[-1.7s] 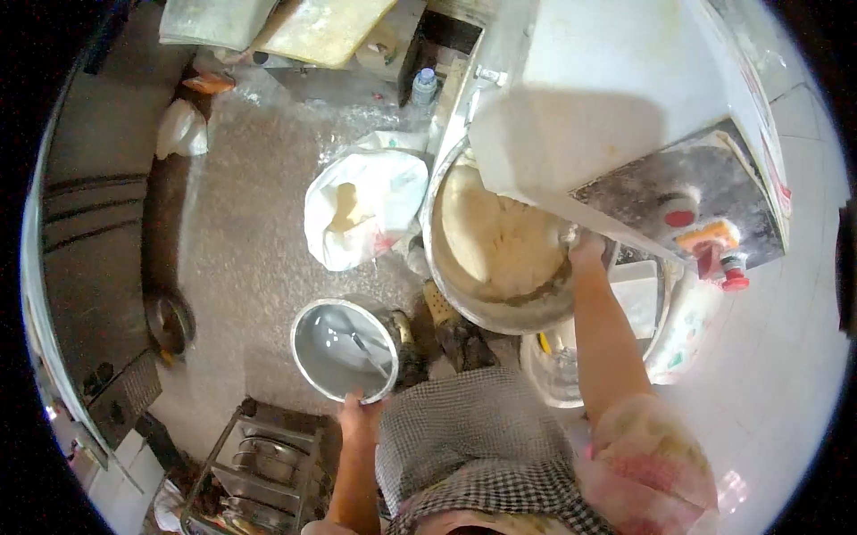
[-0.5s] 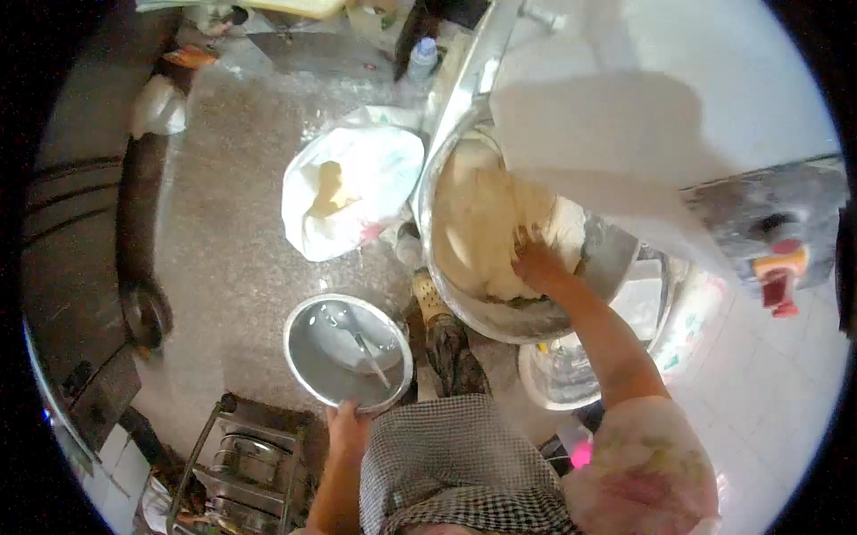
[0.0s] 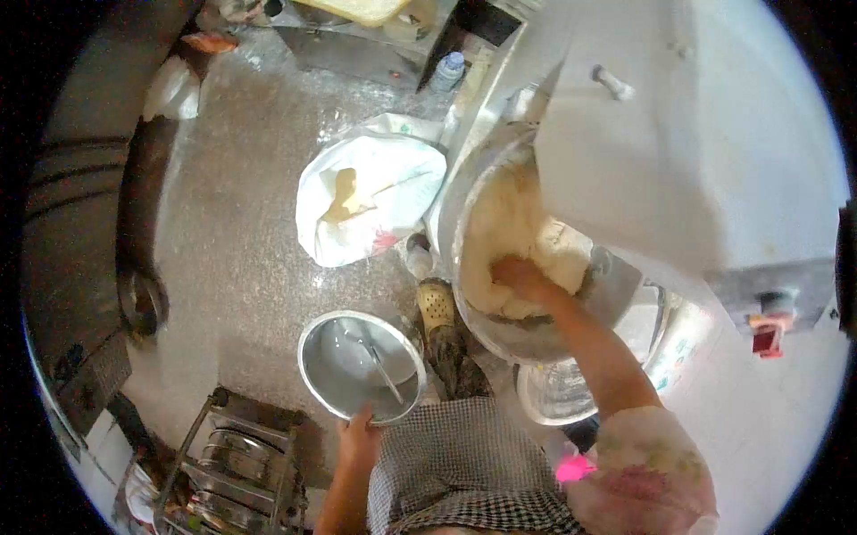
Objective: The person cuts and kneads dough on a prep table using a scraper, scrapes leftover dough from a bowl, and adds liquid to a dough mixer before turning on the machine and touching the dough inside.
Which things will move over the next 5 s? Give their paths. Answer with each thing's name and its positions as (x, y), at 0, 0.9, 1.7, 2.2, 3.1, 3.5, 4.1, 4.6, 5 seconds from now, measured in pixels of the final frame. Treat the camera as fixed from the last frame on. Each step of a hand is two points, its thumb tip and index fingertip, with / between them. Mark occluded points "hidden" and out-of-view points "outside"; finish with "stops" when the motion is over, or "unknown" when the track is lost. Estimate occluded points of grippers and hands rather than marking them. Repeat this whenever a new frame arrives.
small steel bowl: (362, 366) (345, 373) (369, 363) (353, 384) (372, 367) (362, 380) (425, 381) (463, 346) (451, 326)
metal spoon: (379, 365) (379, 365) (379, 365) (379, 365) (379, 365) (370, 362) (483, 351) (502, 335) (578, 315)
left hand: (367, 406)/(360, 392) (354, 416)/(342, 398) (364, 412)/(364, 394) (359, 424)/(349, 409) (374, 417)/(375, 399) (366, 430)/(309, 404) (427, 444)/(362, 405) (454, 409)/(383, 381) (445, 395)/(421, 366)
right hand: (500, 274)/(500, 266) (478, 228)/(480, 224) (535, 319)/(534, 313) (485, 271)/(489, 262) (419, 412)/(428, 389) (412, 398)/(413, 383) (538, 386)/(529, 370) (550, 356)/(540, 343) (620, 343)/(612, 331)

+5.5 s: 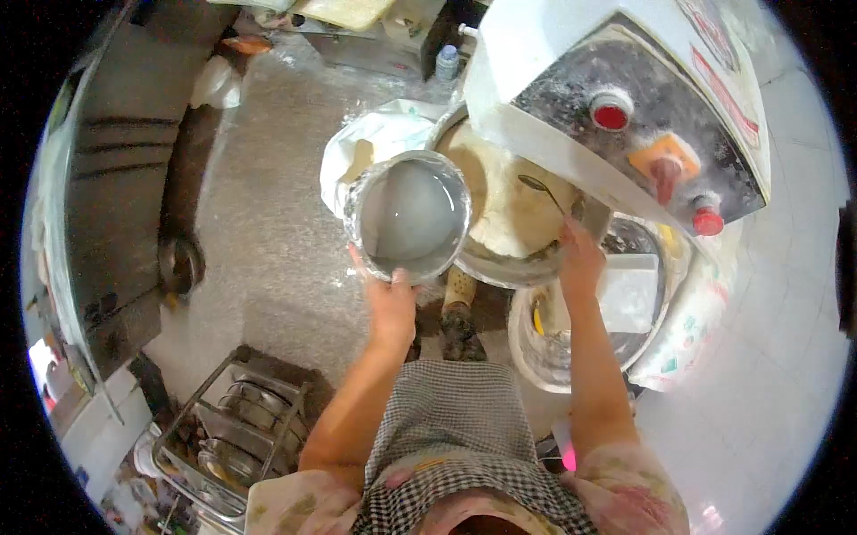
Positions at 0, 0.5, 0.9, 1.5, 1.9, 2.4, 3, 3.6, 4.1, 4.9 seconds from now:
small steel bowl: (408, 217) (413, 219) (411, 216) (412, 217) (411, 218) (409, 217) (405, 223) (319, 339) (291, 380) (333, 400)
metal spoon: (549, 197) (451, 229) (511, 217) (509, 199) (447, 231) (526, 219) (566, 216) (609, 293) (534, 453) (365, 446)
left hand: (400, 272)/(393, 256) (404, 276)/(354, 246) (401, 271)/(353, 243) (399, 271)/(356, 243) (401, 272)/(349, 244) (400, 269)/(353, 245) (391, 275)/(365, 247) (303, 386)/(295, 355) (279, 428)/(283, 395) (313, 443)/(254, 381)
right hand: (575, 234)/(569, 222) (492, 241)/(483, 235) (559, 243)/(552, 233) (552, 248)/(544, 237) (490, 245)/(481, 238) (567, 245)/(561, 236) (584, 268)/(583, 249) (628, 327)/(620, 314) (612, 475)/(606, 420) (456, 460)/(443, 435)

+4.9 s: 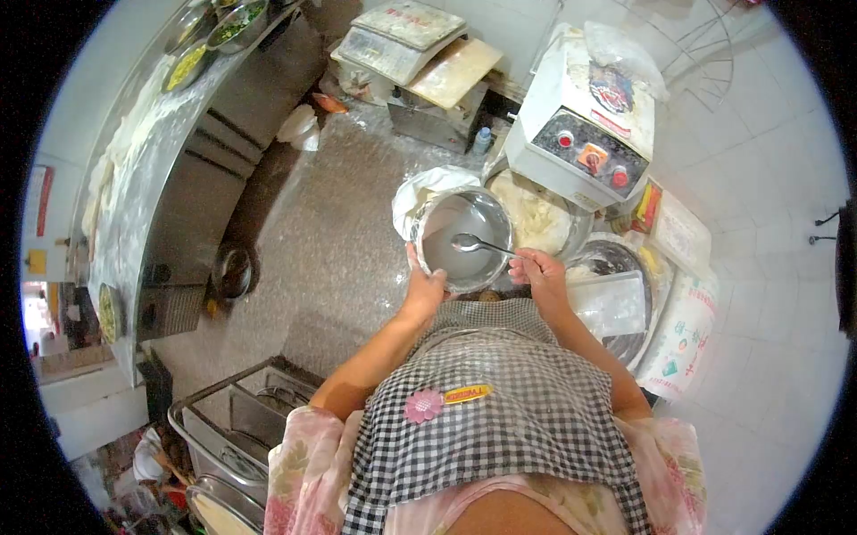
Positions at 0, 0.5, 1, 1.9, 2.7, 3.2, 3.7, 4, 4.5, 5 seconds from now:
small steel bowl: (463, 239) (463, 243) (465, 246) (466, 245) (458, 259) (455, 269) (457, 275) stops
metal spoon: (485, 246) (486, 251) (488, 255) (491, 254) (491, 268) (487, 274) (483, 289) stops
left hand: (442, 273)/(408, 243) (443, 277)/(407, 251) (445, 279)/(408, 252) (447, 277)/(411, 250) (440, 289)/(407, 263) (435, 300)/(400, 274) (436, 303)/(401, 280) (435, 305)/(400, 284) (440, 306)/(405, 283) (441, 308)/(408, 286)
right hand: (525, 258)/(516, 253) (524, 261)/(515, 257) (527, 264)/(518, 259) (529, 264)/(521, 259) (527, 273)/(517, 269) (526, 281)/(517, 279) (521, 289)/(513, 289) (519, 291)/(512, 293) (524, 288)/(516, 288) (527, 290)/(518, 288)

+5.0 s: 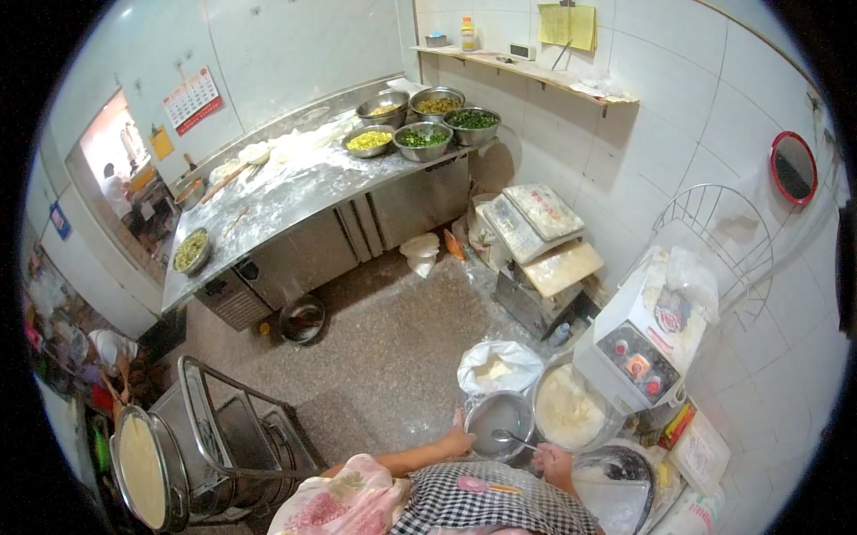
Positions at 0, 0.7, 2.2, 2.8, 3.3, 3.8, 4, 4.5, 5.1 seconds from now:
small steel bowl: (499, 425) (500, 418) (516, 402) (520, 408) (524, 410) (529, 412) (525, 416) (501, 425) (524, 418)
metal spoon: (516, 440) (517, 434) (515, 428) (526, 429) (525, 435) (540, 435) (561, 434) (593, 426) (583, 418)
left hand: (474, 438)/(456, 412) (476, 431)/(455, 406) (490, 417)/(473, 390) (494, 423)/(484, 395) (499, 424)/(482, 398) (504, 427)/(490, 401) (501, 430)/(489, 405) (478, 442)/(468, 427) (499, 435)/(497, 433)
right hand: (545, 451)/(539, 448) (547, 447)/(540, 441) (550, 433)/(545, 428) (564, 432)/(557, 430) (565, 437)/(559, 433) (582, 435)/(576, 433) (600, 434)/(594, 431) (617, 429)/(614, 426) (619, 419)/(614, 417)

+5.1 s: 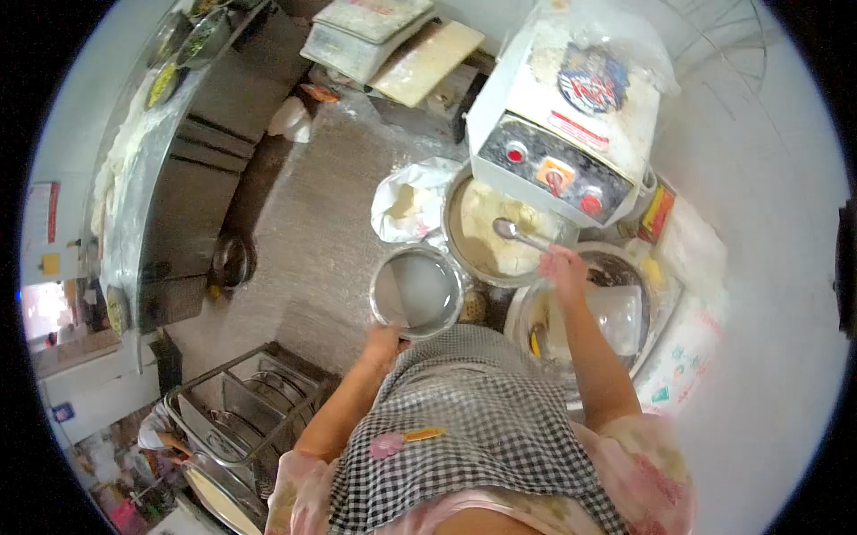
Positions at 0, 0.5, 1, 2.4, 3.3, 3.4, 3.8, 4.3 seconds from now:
small steel bowl: (416, 292) (421, 228) (433, 96) (432, 53) stops
metal spoon: (524, 238) (451, 246) (439, 48) (439, 48) (439, 48) (439, 48) hidden hidden
wire mixer guard: (703, 60) (703, 60) (703, 60) (507, 235) (499, 236) stops
left hand: (398, 322)/(399, 315) (399, 243)/(405, 242) (409, 101)/(415, 103) (391, 169)/(433, 179) (346, 345)/(343, 342) (355, 346)/(352, 341) (400, 340)/(399, 334) (392, 334)/(389, 327)
right hand: (556, 252)/(549, 248) (470, 228)/(468, 213) (564, 109)/(576, 87) (694, 296)/(685, 285) (522, 148)/(537, 99) (521, 155)/(529, 111) (482, 245)/(487, 226) (470, 234)/(480, 220)

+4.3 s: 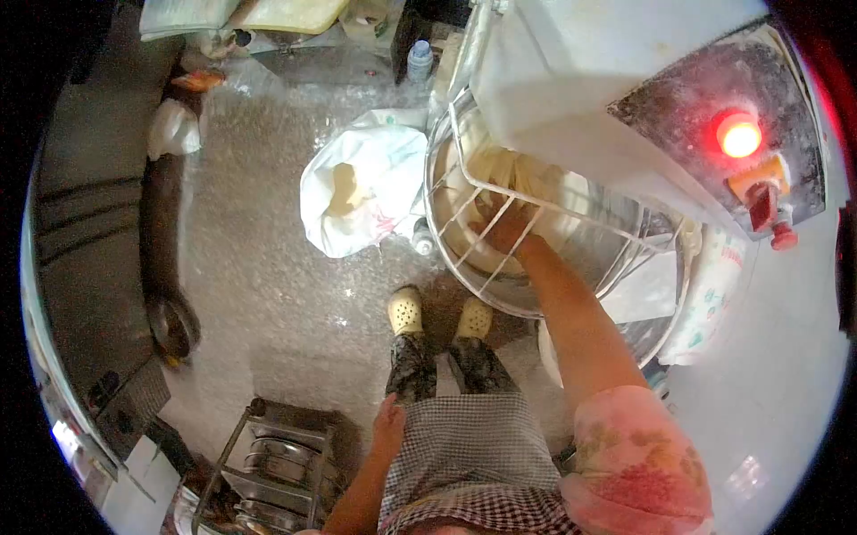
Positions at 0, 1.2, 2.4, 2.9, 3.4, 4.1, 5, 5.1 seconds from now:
large lump of dough: (506, 203) (511, 200) (505, 188) (508, 187) (516, 189) (517, 193) (520, 199) (513, 200)
left hand: (402, 410)/(392, 395) (402, 415)/(390, 401) (392, 413)/(381, 400) (397, 408)/(387, 392) (400, 407)/(390, 393) (396, 406)/(386, 392) (385, 399)/(379, 386) (382, 396)/(377, 386)
right hand: (472, 227)/(479, 197) (460, 241)/(466, 209) (533, 174)/(540, 157) (528, 186)/(536, 175) (501, 205)/(512, 174) (518, 220)/(512, 185) (513, 227)/(517, 196) (496, 209)/(501, 182)

